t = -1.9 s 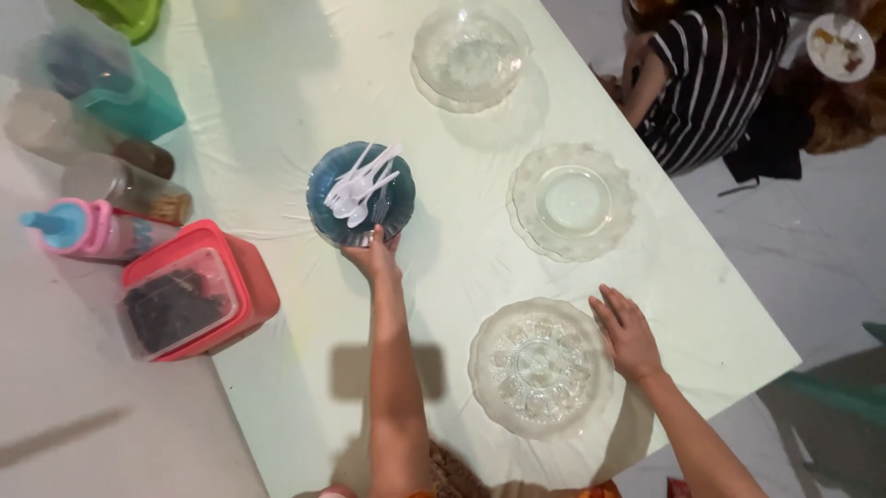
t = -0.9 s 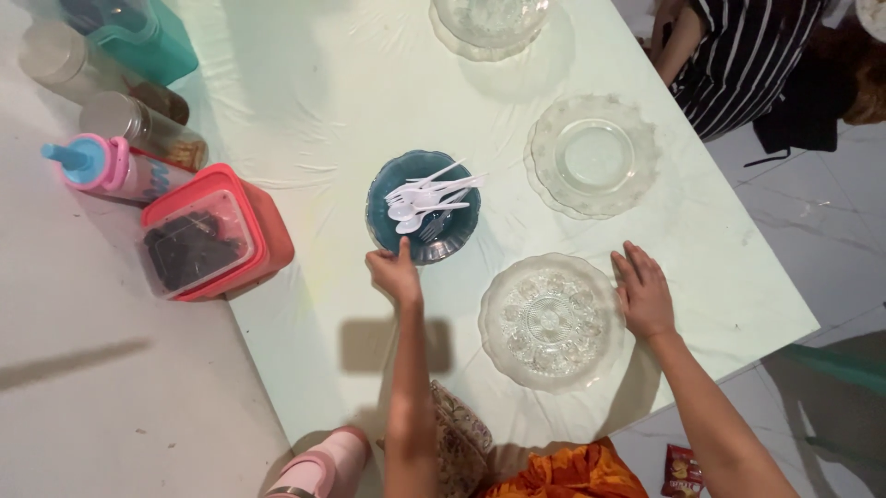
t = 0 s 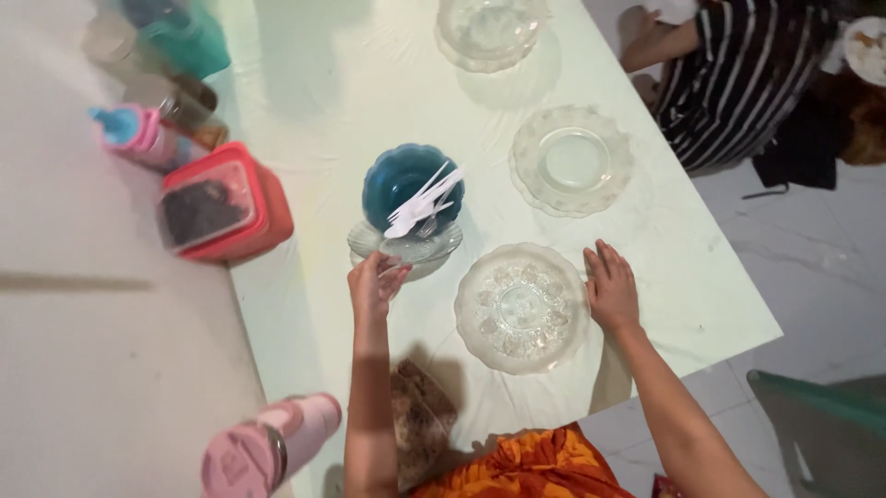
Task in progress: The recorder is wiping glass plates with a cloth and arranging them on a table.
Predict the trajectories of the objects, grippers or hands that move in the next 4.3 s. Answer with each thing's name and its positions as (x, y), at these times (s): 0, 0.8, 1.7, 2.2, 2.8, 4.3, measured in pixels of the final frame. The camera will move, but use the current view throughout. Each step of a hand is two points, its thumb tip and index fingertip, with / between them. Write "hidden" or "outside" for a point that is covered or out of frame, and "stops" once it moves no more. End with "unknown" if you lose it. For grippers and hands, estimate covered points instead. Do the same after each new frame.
small ribbed clear glass plate: (404, 238) (426, 311) outside (416, 444) (429, 386) (429, 386)
brown patterned cloth: (418, 412) (418, 412) (391, 433) (444, 412) (420, 416) (412, 409)
pink lidded tumbler: (271, 443) (271, 443) (271, 443) (271, 443) (271, 443) (230, 466)
left hand: (381, 252)/(389, 256) (419, 354)/(426, 353) outside (372, 490)/(379, 486) (358, 444)/(352, 424) (263, 465)/(166, 458)
right hand: (590, 279)/(588, 247) (597, 252)/(594, 224) (415, 453)/(392, 414) (462, 406)/(468, 395) (406, 435)/(419, 379) (402, 426)/(409, 376)

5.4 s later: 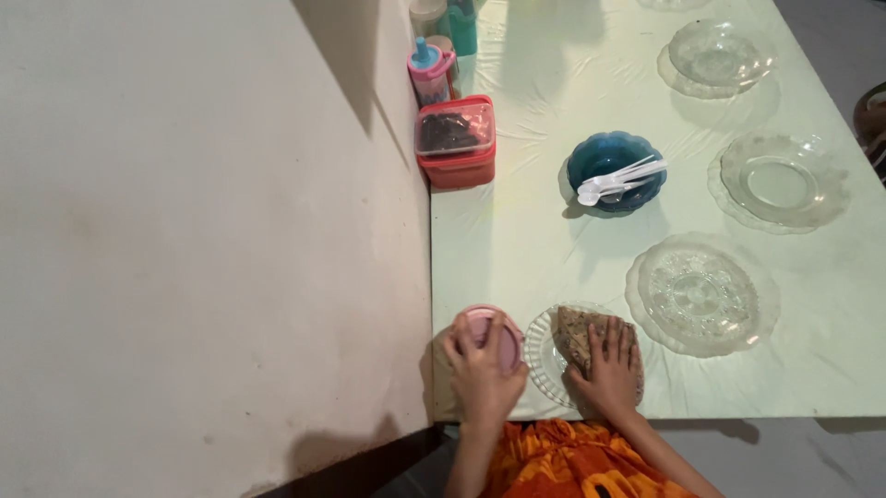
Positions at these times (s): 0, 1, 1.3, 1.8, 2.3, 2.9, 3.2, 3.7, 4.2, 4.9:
small ribbed clear glass plate: (581, 357) (581, 357) (581, 357) (581, 357) (577, 347) (575, 343) (580, 341) (585, 348) (571, 336) (576, 355)
brown patterned cloth: (592, 342) (596, 332) (594, 334) (595, 338) (594, 332) (569, 338) (570, 354) (640, 446) (654, 341) (590, 342)
pink lidded tumbler: (489, 342) (484, 245) (469, 183) (457, 178) stops
left hand: (518, 370)/(496, 311) (495, 246)/(473, 204) (485, 179)/(460, 135) (474, 166)/(445, 134) (541, 343)/(535, 329) (538, 349)/(539, 342) (540, 353)/(545, 345) (550, 357)/(551, 352) (560, 370)/(534, 350) (558, 380)/(539, 352)
right hand: (570, 367)/(592, 320) (578, 358)/(596, 312) (576, 360)/(595, 313) (576, 363)/(588, 312) (566, 354)/(588, 307) (572, 366)/(551, 325) (589, 383)/(547, 351) (688, 451)/(629, 431) (660, 365)/(654, 317) (585, 354)/(570, 318)

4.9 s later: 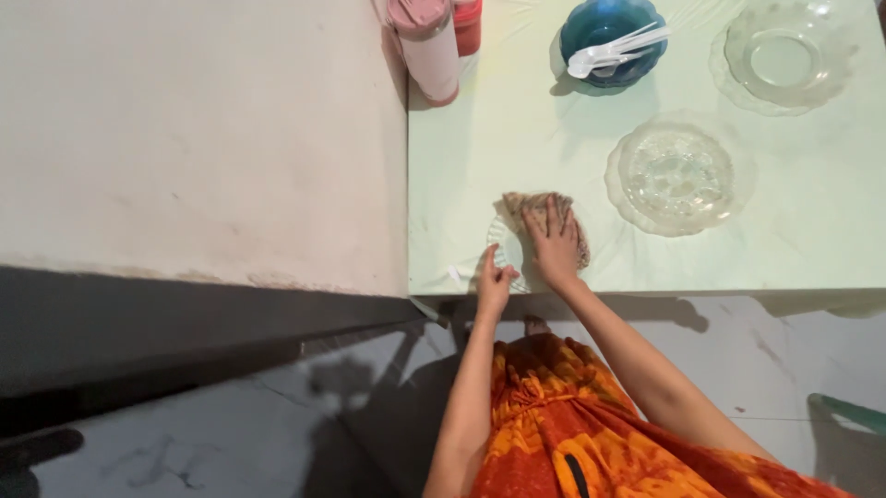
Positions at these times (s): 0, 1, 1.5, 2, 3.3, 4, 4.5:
brown patterned cloth: (545, 224) (530, 253) (502, 253) (526, 226) (527, 225) (596, 211) (553, 212)
left hand: (513, 264)/(498, 238) (498, 258)/(504, 246) (493, 254)/(503, 248) (497, 263)/(495, 234) (507, 256)/(469, 227) (511, 245)/(483, 234) (490, 245)/(467, 247)
right hand: (540, 238)/(528, 199) (552, 265)/(538, 241) (511, 274)/(490, 246) (516, 255)/(517, 215) (501, 248)/(494, 204) (573, 236)/(553, 220) (556, 226)/(522, 204)

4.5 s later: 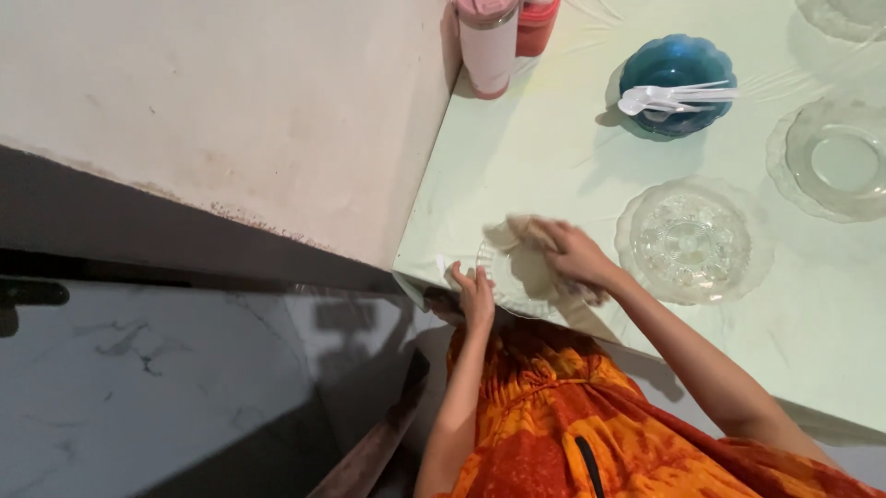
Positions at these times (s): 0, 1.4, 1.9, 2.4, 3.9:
brown patterned cloth: (554, 253) (507, 266) (508, 261) (558, 235) (558, 237)
left hand: (483, 265)/(462, 258) (501, 291)/(488, 270) (502, 293)/(496, 269) stops
right hand: (551, 268)/(527, 234) (519, 280)/(485, 266) (510, 276)/(489, 247) (543, 236)/(524, 209) (541, 242)/(521, 210)

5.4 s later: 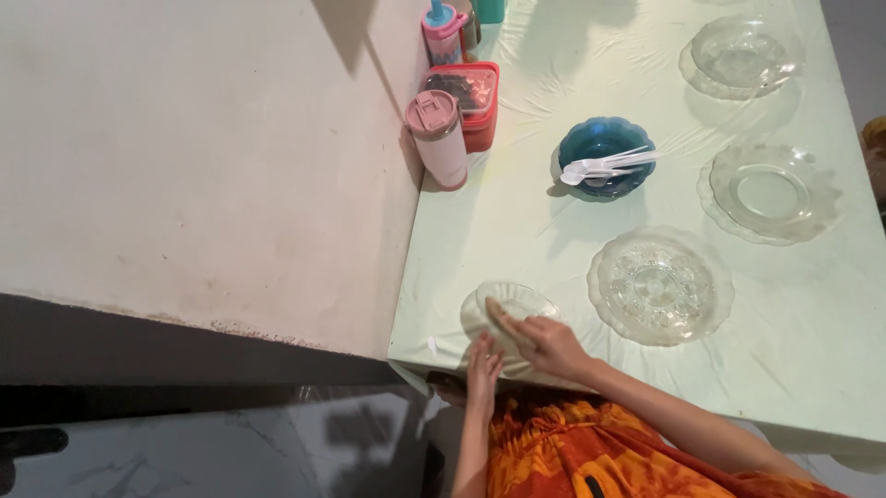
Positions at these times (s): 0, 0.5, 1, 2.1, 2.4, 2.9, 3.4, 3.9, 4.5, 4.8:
small ribbed clear glass plate: (512, 325) (527, 302) (532, 310) (534, 322) (530, 314) (540, 332) (528, 355) (533, 313) (554, 352) (534, 333)
brown patterned cloth: (515, 329) (580, 314) (554, 286) (530, 299) (566, 295) (573, 308) (515, 319) (558, 319) (575, 330) (556, 294)
left hand: (479, 340)/(481, 328) (467, 315)/(501, 320) (483, 327)/(516, 334) (517, 346)/(534, 359) (516, 350)/(527, 358) (529, 344)/(528, 345) (517, 344)/(530, 355) (526, 357)/(527, 360) (523, 343)/(543, 365) (488, 339)/(519, 354)
right hand: (517, 342)/(500, 316) (576, 272)/(562, 285) (551, 299)/(548, 268) (518, 284)/(502, 266) (559, 245)/(524, 250) (556, 254)/(545, 265) (488, 320)/(484, 304) (538, 267)/(507, 271) (523, 301)/(524, 295) (547, 264)/(534, 248)

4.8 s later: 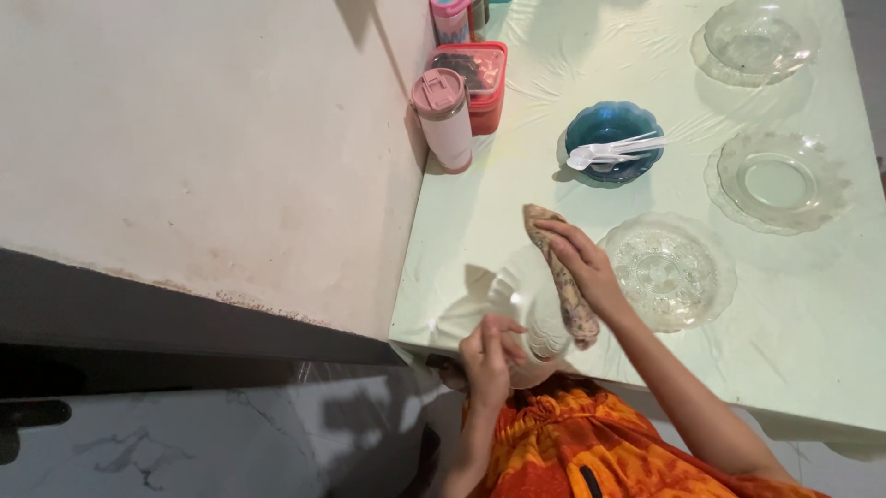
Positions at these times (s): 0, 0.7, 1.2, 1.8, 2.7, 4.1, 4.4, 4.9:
small ribbed clear glass plate: (539, 313) (530, 295) (471, 285) (521, 304) (516, 325) (452, 460) (451, 454) (468, 387)
brown patterned cloth: (562, 274) (537, 286) (516, 328) (552, 254) (520, 286) (515, 424) (488, 461) (441, 388)
left hand: (491, 318)/(522, 334) (486, 306)/(515, 316) (440, 306)/(477, 302) (477, 324)/(513, 330) (494, 328)/(513, 341) (428, 457)/(449, 461) (446, 432)/(454, 447) (437, 365)/(454, 383)
right hand: (554, 243)/(540, 227) (525, 266)/(513, 232) (508, 315)/(494, 283) (540, 224)/(517, 203) (498, 250)/(477, 223) (507, 358)/(495, 379) (462, 388)/(463, 387) (432, 378)/(436, 326)

